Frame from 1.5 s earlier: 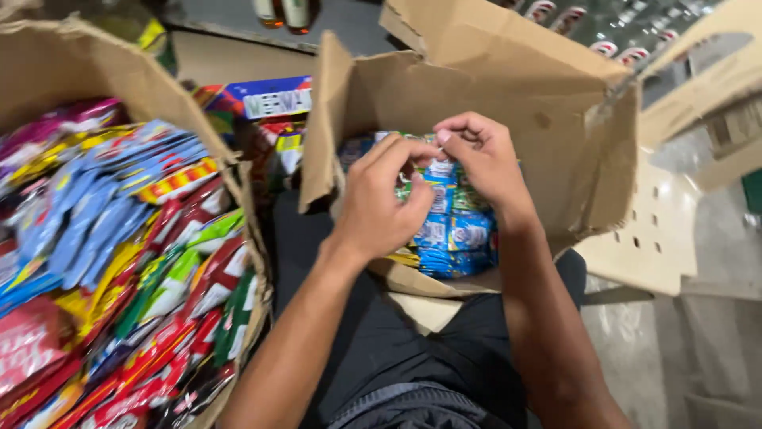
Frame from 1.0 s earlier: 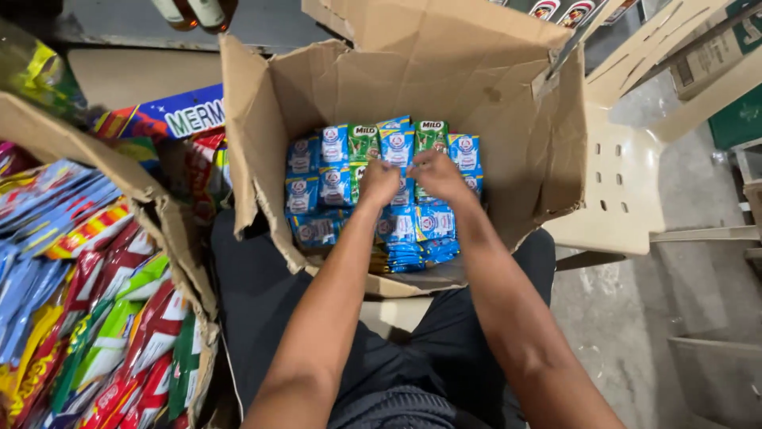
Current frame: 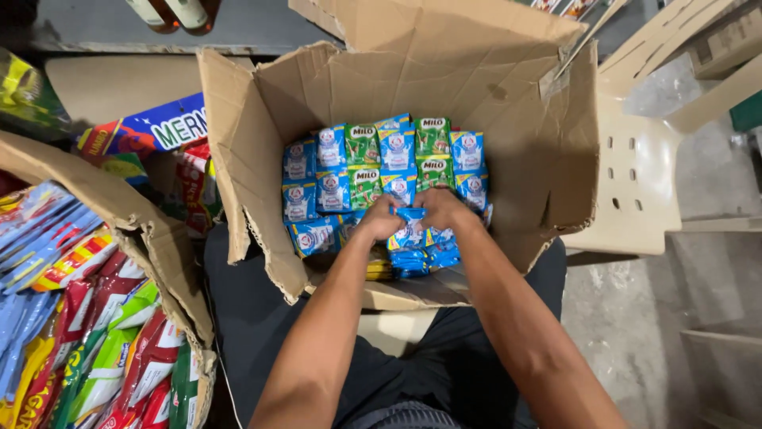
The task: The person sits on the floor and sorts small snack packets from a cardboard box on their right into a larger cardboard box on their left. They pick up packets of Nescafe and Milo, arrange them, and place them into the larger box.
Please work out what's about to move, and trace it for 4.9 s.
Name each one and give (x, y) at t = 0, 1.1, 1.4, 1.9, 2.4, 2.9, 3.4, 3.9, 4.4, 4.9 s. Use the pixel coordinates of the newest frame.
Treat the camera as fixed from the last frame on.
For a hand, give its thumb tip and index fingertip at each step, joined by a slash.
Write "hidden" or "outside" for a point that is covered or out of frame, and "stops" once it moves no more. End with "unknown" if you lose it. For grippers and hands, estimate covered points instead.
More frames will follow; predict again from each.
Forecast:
long strip of blue Bear Brand milk sachets: (408, 226) (399, 226) (379, 228) (381, 248) (394, 210) (382, 266) (419, 244) (444, 233) (420, 227) (405, 246)
left hand: (401, 224)/(396, 207) (360, 179)/(362, 169) (333, 197)/(335, 196) (330, 179)/(343, 225) (400, 171)/(399, 148) (388, 201)/(388, 167) (409, 256)/(416, 223) (412, 248)/(420, 228) (419, 156)/(425, 143) (409, 230)/(413, 208)
right hand: (421, 230)/(417, 207) (412, 225)/(409, 184) (397, 217)/(395, 177) (399, 220)/(423, 181) (409, 244)/(429, 214) (431, 209)/(442, 200) (433, 146)/(407, 151) (462, 161)/(445, 158) (430, 239)/(415, 222) (462, 197)/(406, 185)

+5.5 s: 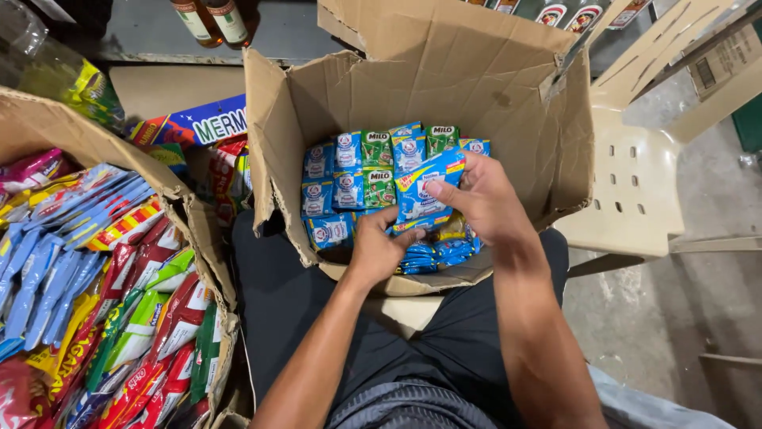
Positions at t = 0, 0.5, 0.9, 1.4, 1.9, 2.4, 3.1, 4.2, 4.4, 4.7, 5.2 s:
long strip of blue Bear Brand milk sachets: (427, 191) (422, 188) (417, 169) (442, 189) (440, 169) (426, 146) (418, 137) (411, 143) (421, 169) (418, 171) (391, 172)
left hand: (422, 232)/(423, 213) (392, 144)/(420, 153) (423, 169)/(428, 153) (421, 205)/(425, 201) (428, 220)/(423, 205) (412, 107)/(431, 115) (408, 105)/(381, 66) (390, 99)/(397, 111) (395, 134)/(377, 108) (437, 195)/(401, 119) (411, 185)/(396, 137)
right hand: (429, 185)/(425, 172) (427, 199)/(419, 181) (417, 211)/(410, 189) (486, 152)/(436, 156) (456, 167)/(439, 151) (437, 185)/(424, 172) (428, 207)/(424, 177) (438, 169)/(439, 162) (445, 155)/(446, 151) (432, 169)/(442, 161) (411, 202)/(419, 156)

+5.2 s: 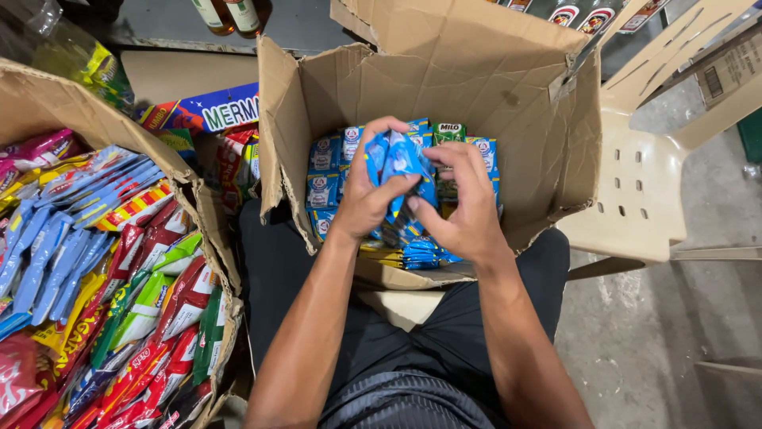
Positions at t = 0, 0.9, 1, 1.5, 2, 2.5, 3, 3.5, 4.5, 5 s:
long strip of blue Bear Brand milk sachets: (399, 167) (407, 152) (402, 147) (398, 125) (394, 146) (420, 169) (383, 141) (401, 136) (399, 155) (406, 165)
left hand: (418, 181)/(406, 132) (436, 176)/(396, 106) (441, 174)/(392, 102) (433, 147)/(402, 75) (407, 162)/(372, 91) (446, 226)/(423, 126) (392, 160)/(371, 95) (425, 155)/(387, 91) (403, 175)/(367, 108) (434, 198)/(400, 124)
right hand: (418, 198)/(428, 153) (441, 177)/(444, 146) (432, 183)/(433, 152) (397, 206)/(422, 166) (445, 171)/(447, 154) (445, 161)/(443, 142) (407, 196)/(425, 148) (449, 165)/(446, 132) (459, 163)/(464, 149) (445, 164)/(438, 143)

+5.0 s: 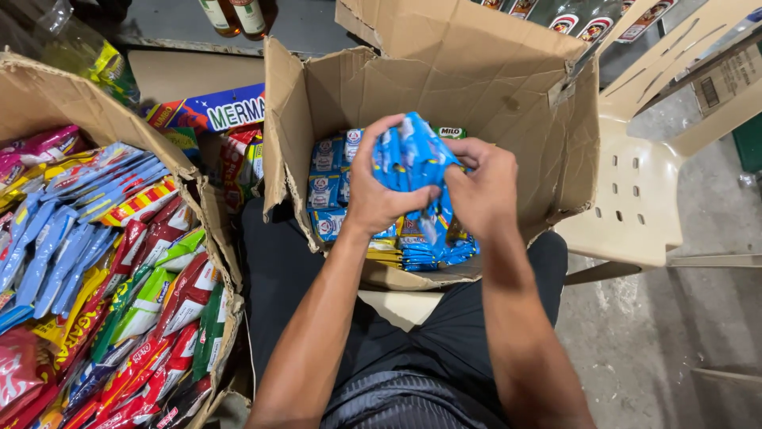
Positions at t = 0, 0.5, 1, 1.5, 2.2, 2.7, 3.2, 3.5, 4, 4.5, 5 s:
long strip of blue Bear Brand milk sachets: (411, 161) (367, 149) (358, 131) (404, 163) (344, 183) (232, 280) (244, 267) (259, 269) (254, 270) (90, 289) (3, 336)
left hand: (438, 194)/(407, 119) (372, 157)/(368, 110) (354, 140)/(352, 105) (409, 187)/(391, 117) (284, 212)/(286, 160) (186, 301)/(182, 241) (184, 317)/(183, 230) (289, 311)/(218, 235) (276, 303)/(213, 249) (119, 316)/(58, 298) (4, 381)/outside
right hand: (450, 160)/(443, 140) (388, 222)/(411, 143) (422, 222)/(429, 175) (457, 177)/(457, 149) (342, 233)/(377, 152) (253, 312)/(242, 218) (261, 310)/(263, 219) (271, 307)/(255, 221) (269, 309)/(250, 233) (144, 294)/(124, 261) (25, 315)/(11, 294)

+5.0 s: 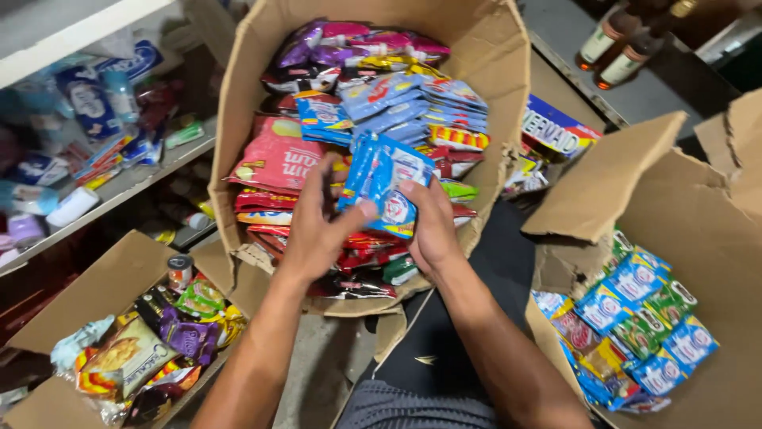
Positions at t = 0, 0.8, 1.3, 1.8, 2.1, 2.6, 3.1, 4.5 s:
long strip of blue Bear Brand milk sachets: (387, 182) (264, 64) (272, 51) (434, 14) (455, 27) (298, 54) (281, 78) (469, 37)
left hand: (379, 213)/(340, 156) (255, 63)/(242, 51) (260, 52)/(255, 42) (414, 30)/outside (433, 37)/outside (295, 40)/(288, 23) (283, 64)/(276, 57) (439, 51)/(441, 32)
right hand: (407, 181)/(402, 158) (278, 63)/(274, 81) (285, 55)/(283, 74) (436, 19)/(429, 16) (458, 33)/(454, 24) (309, 53)/(299, 56) (301, 79)/(294, 85) (460, 44)/(469, 41)

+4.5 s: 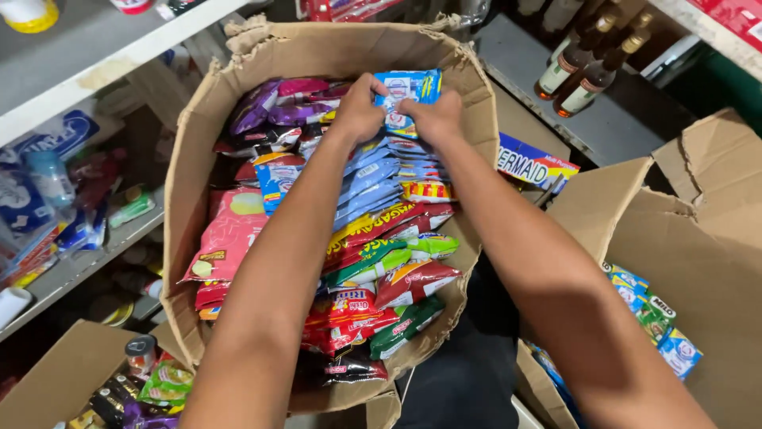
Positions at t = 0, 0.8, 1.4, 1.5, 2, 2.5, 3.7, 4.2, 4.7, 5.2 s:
small folded stack of blue Bear Brand milk sachets: (277, 185) (277, 185) (277, 185) (277, 185) (277, 185) (284, 186) (332, 114) (367, 115) (375, 94) (376, 90)
left hand: (381, 107)/(380, 89) (391, 102)/(376, 105) (416, 116)/(387, 92) (415, 111)/(391, 99) (401, 96)/(385, 96) (268, 190)/(275, 163) (324, 125)/(327, 108) (353, 122)/(350, 110) (369, 123)/(353, 125) (382, 93)/(366, 100)
right hand: (400, 103)/(409, 98) (402, 105)/(412, 109) (440, 120)/(441, 114) (439, 124)/(440, 116) (409, 127)/(418, 85) (322, 185)/(312, 142) (355, 130)/(353, 109) (370, 126)/(376, 120) (380, 109)/(395, 102) (381, 103)/(395, 104)

